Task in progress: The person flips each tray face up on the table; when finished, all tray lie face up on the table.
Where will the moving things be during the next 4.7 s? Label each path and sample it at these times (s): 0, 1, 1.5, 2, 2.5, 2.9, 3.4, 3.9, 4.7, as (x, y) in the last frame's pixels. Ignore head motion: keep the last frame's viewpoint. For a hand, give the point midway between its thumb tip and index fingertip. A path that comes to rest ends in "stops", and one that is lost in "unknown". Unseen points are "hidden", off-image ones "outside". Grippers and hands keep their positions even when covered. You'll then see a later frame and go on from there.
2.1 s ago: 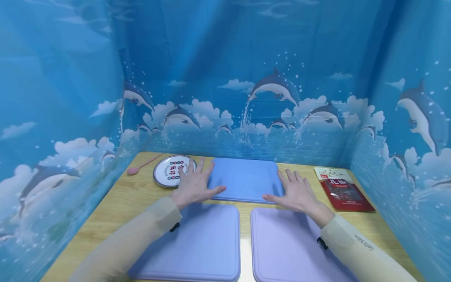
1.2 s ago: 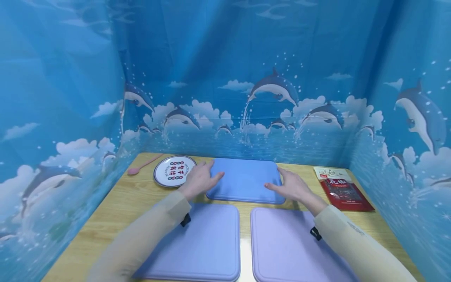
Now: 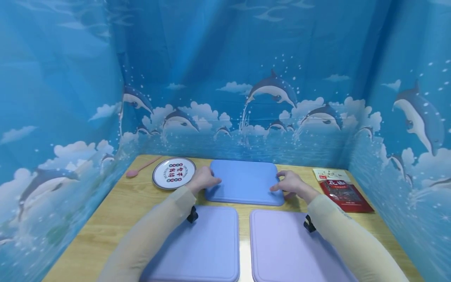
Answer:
blue plastic tray: (245, 182) (242, 175) (243, 171) (243, 166) (244, 163) (243, 160) (240, 160) (244, 161) (249, 161)
left hand: (215, 180) (209, 162) (211, 152) (217, 140) (224, 130) (230, 123) (234, 119) (243, 117) (253, 115)
right hand: (273, 184) (273, 186) (271, 185) (268, 184) (264, 183) (256, 185) (253, 180) (255, 148) (252, 133)

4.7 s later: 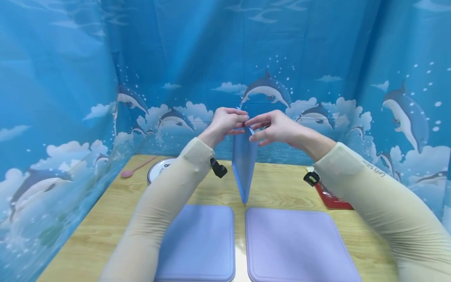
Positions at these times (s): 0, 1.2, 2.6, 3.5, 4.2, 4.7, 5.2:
blue plastic tray: (244, 160) (250, 159) (252, 154) (244, 166) (244, 178) stops
left hand: (248, 115) (256, 117) (212, 157) (206, 158) (206, 170) stops
right hand: (247, 132) (268, 134) (290, 146) (281, 171) (277, 186) (276, 188) (280, 188)

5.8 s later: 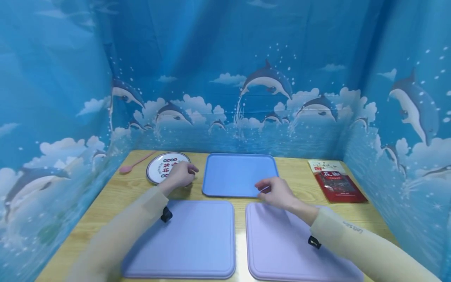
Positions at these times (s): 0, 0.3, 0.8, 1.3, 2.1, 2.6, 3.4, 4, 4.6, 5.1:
periwinkle plastic tray: (185, 237) (185, 237) (185, 237) (183, 236) (182, 235) (179, 232) (177, 218) (188, 211) (208, 209) (223, 206)
left hand: (194, 175) (181, 184) (149, 205) (146, 215) (141, 210) (136, 200) (138, 174) (160, 156) (188, 148) (212, 143)
right hand: (257, 192) (243, 207) (232, 224) (226, 226) (225, 229) (225, 226) (221, 223) (219, 223) (223, 193) (224, 163)

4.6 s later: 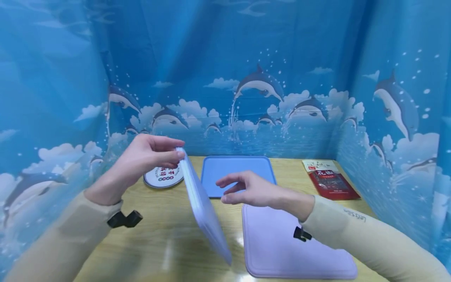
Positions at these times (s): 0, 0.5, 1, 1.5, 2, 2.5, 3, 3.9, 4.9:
periwinkle plastic tray: (204, 208) (219, 204) (226, 204) (225, 201) (226, 203) (218, 200) (213, 199) (179, 226) (172, 231)
left hand: (184, 150) (207, 144) (219, 142) (223, 141) (187, 189) (174, 199) (166, 193) (143, 198) (137, 207)
right hand: (219, 192) (219, 162) (217, 170) (235, 166) (245, 165) (251, 167) (249, 173) (226, 229) (218, 233)

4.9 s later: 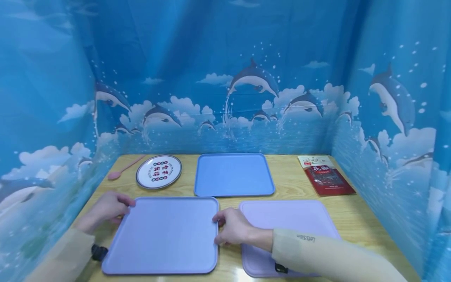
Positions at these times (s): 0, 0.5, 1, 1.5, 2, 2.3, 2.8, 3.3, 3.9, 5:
lilac plastic tray: (291, 236) (291, 236) (291, 236) (291, 236) (291, 236) (290, 234) (290, 234) (290, 233) (291, 233) (290, 220)
left hand: (130, 209) (139, 199) (196, 200) (238, 216) (244, 216) (245, 216) (247, 215) (248, 219) (249, 212) (248, 182)
right hand: (214, 233) (221, 224) (250, 208) (296, 196) (322, 214) (323, 220) (324, 219) (327, 215) (325, 215) (321, 218)

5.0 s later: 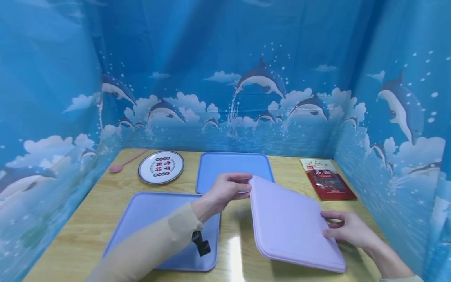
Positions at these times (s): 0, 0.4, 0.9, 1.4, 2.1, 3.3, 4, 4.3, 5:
lilac plastic tray: (292, 222) (293, 217) (295, 213) (299, 213) (312, 211) (339, 194) (336, 178) (331, 184) (299, 204)
left hand: (252, 182) (261, 168) (267, 163) (272, 160) (284, 157) (289, 207) (282, 202) (270, 201) (240, 202)
right hand: (322, 222) (314, 219) (295, 189) (273, 189) (286, 193) (356, 162) (371, 150) (374, 158) (345, 190)

